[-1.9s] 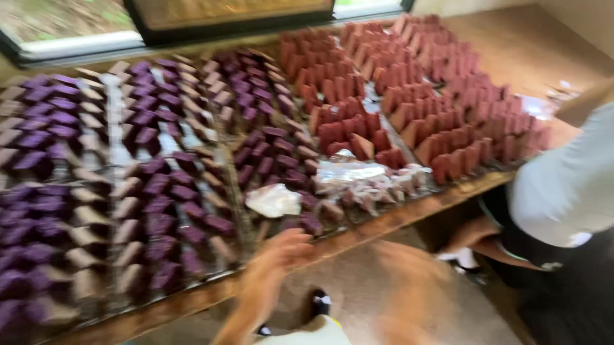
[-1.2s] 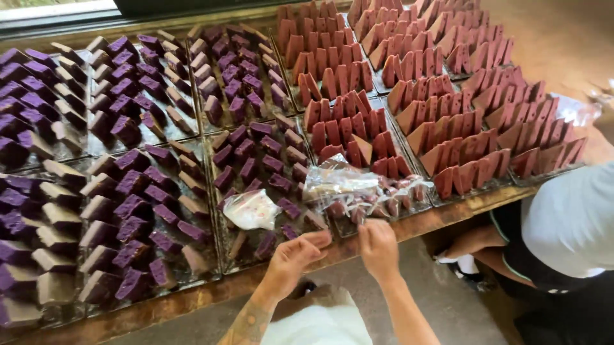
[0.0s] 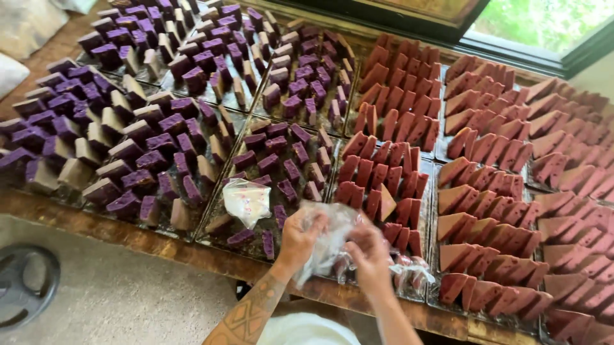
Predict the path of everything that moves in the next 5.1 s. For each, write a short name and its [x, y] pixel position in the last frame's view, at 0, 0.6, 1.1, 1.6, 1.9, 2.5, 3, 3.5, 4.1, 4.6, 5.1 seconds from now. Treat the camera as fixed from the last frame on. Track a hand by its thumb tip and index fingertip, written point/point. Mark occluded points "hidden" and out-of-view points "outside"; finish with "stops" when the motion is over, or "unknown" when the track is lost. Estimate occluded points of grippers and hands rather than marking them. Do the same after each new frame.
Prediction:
bunch of clear plastic bags: [326, 238] [253, 242] [237, 240] [218, 255] [163, 267] [297, 287] [305, 264] [362, 224] [371, 245] [365, 264] [339, 241]
red cake slice: [390, 234] [390, 234] [390, 234] [390, 234] [390, 234] [390, 234] [390, 234] [421, 234] [373, 235] [363, 281] [345, 248]
left hand: [326, 216]/[330, 213] [269, 233]/[272, 227] [253, 230]/[257, 222] [236, 232]/[226, 232] [184, 243]/[187, 232] [285, 289]/[286, 285] [290, 255]/[292, 250] [343, 222]/[343, 213] [376, 256]/[388, 242] [364, 271]/[373, 260] [344, 236]/[352, 229]
right hand: [344, 241]/[351, 223] [288, 227]/[290, 225] [271, 229]/[277, 224] [259, 248]/[267, 250] [300, 273]/[305, 282] [320, 275]/[325, 271] [400, 246]/[393, 231] [415, 249]/[416, 230] [378, 251]/[371, 242] [372, 270]/[368, 269] [368, 252]/[377, 254]

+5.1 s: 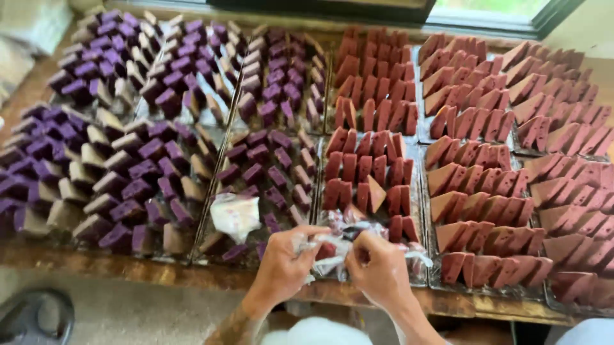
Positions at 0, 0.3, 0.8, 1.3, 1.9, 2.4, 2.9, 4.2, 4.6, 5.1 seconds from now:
bunch of clear plastic bags: [307, 249] [290, 243] [275, 260] [251, 254] [228, 283] [258, 278] [279, 300] [341, 271] [330, 239] [300, 251]
red cake slice: [325, 252] [304, 244] [291, 262] [279, 279] [269, 283] hidden hidden [360, 213] hidden hidden
left hand: [321, 241]/[329, 232] [295, 235]/[302, 229] [267, 269]/[273, 248] [254, 251]/[254, 242] [251, 262]/[250, 266] [263, 283]/[269, 272] [285, 297]/[298, 282] [343, 243]/[344, 237] [322, 226]/[322, 225] [302, 231]/[299, 228]
right hand: [351, 252]/[359, 253] [327, 246]/[321, 224] [308, 264]/[304, 247] [289, 256]/[286, 252] [278, 274]/[278, 270] [271, 277]/[272, 274] [305, 283]/[308, 284] [347, 270]/[351, 250] [349, 230]/[355, 208] [329, 224]/[329, 221]

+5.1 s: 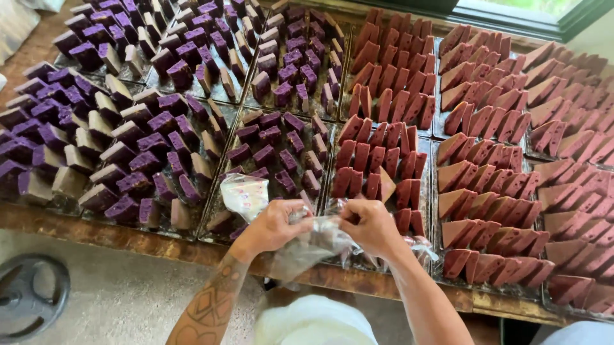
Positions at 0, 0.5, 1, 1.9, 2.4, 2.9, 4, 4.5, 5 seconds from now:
bunch of clear plastic bags: [309, 245] [306, 235] [307, 247] [302, 239] [314, 238] [320, 207] [299, 244] [290, 250] [290, 259]
red cake slice: [403, 220] [403, 220] [403, 220] [410, 216] [420, 223] [346, 236] [303, 246] [300, 268] [302, 252]
left hand: [313, 225]/[309, 222] [314, 256]/[313, 244] [312, 258]/[315, 257] [292, 231]/[296, 226] [305, 232]/[309, 228] [310, 204]/[317, 190] [311, 263]/[321, 250] [294, 251]/[304, 249] [284, 269]/[289, 242]
right hand: [339, 221]/[339, 217] [318, 241]/[325, 250] [317, 259]/[326, 261] [415, 220]/[405, 208] [430, 224]/[434, 219] [348, 253]/[369, 209] [303, 264]/[312, 254] [316, 262]/[323, 262] [316, 264]/[319, 253]

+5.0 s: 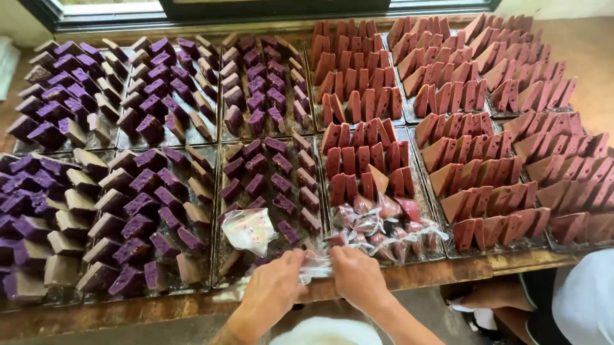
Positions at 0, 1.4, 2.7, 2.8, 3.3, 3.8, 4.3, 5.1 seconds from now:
bunch of clear plastic bags: [307, 270] [296, 257] [303, 266] [306, 262] [319, 253] [336, 237] [334, 226] [316, 236]
red cake slice: [317, 261] [304, 234] [318, 272] [331, 244] [381, 204] [391, 204] stops
left hand: [304, 283]/[301, 254] [310, 247]/[311, 245] [307, 261]/[309, 255] [315, 259]/[314, 254] [305, 235]/[313, 216] [331, 227]/[336, 227] [357, 255]/[347, 242] [292, 244]/[290, 231]
right hand: [333, 268]/[332, 257] [316, 254]/[317, 254] [342, 270]/[340, 269] [358, 253]/[352, 252] [378, 220]/[383, 216] [351, 225]/[358, 225] [345, 239]/[348, 241] [406, 221]/[400, 214]

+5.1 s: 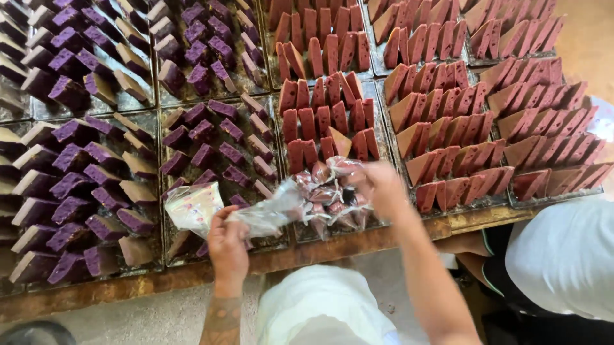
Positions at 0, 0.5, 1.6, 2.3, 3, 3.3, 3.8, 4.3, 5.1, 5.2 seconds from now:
bunch of clear plastic bags: [267, 213] [275, 216] [281, 220] [270, 242] [279, 249] [272, 246] [274, 225] [286, 256] [346, 232] [357, 223]
red cake slice: [368, 182] [388, 163] [283, 225] [268, 243] [280, 260] [270, 254] [269, 252] [285, 260] [346, 235] [356, 228]
left hand: [240, 222]/[238, 209] [251, 222]/[252, 214] [303, 238]/[307, 225] [268, 266]/[264, 250] [256, 231]/[256, 227] [258, 229]/[258, 225] [271, 221]/[281, 222] [281, 242]/[287, 230] [338, 218]/[336, 218] [345, 215]/[344, 213]
right hand: [362, 191]/[357, 184] [383, 169]/[387, 154] [291, 229]/[288, 218] [296, 244]/[296, 241] [295, 229]/[291, 224] [299, 229]/[294, 224] [283, 237]/[282, 236] [293, 230]/[296, 230] [351, 241]/[357, 243] [368, 223]/[371, 224]

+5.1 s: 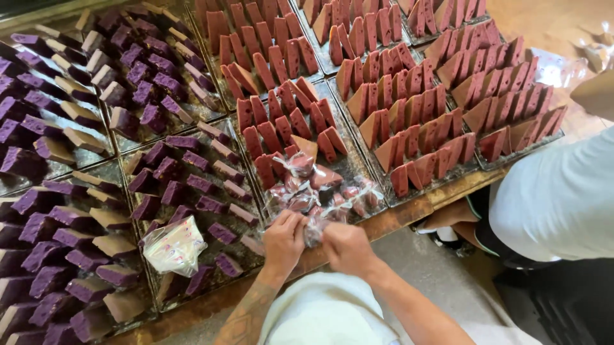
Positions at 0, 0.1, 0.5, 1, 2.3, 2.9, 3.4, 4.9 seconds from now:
bunch of clear plastic bags: [315, 230] [323, 219] [340, 167] [322, 161] stops
red cake slice: [315, 233] [323, 225] [341, 169] [324, 163] stops
white packet of plastic bags: [174, 246] [174, 246] [174, 246] [147, 240] [158, 239] stops
clear plastic bag: hidden hidden hidden hidden [193, 250] [203, 245] hidden [219, 244]
left hand: [305, 219]/[304, 219] [312, 214]/[310, 212] [282, 247]/[281, 243] [154, 257]/[136, 253] [161, 239]/[162, 233] [194, 231]/[183, 217] [200, 209]/[210, 226] [199, 247]/[202, 244]
right hand: [323, 237]/[329, 238] [336, 217]/[339, 217] [343, 167]/[344, 164] [215, 261]/[203, 257] [239, 210]/[218, 201] [218, 241]/[203, 199] [202, 231]/[202, 234] [236, 236]/[244, 236]

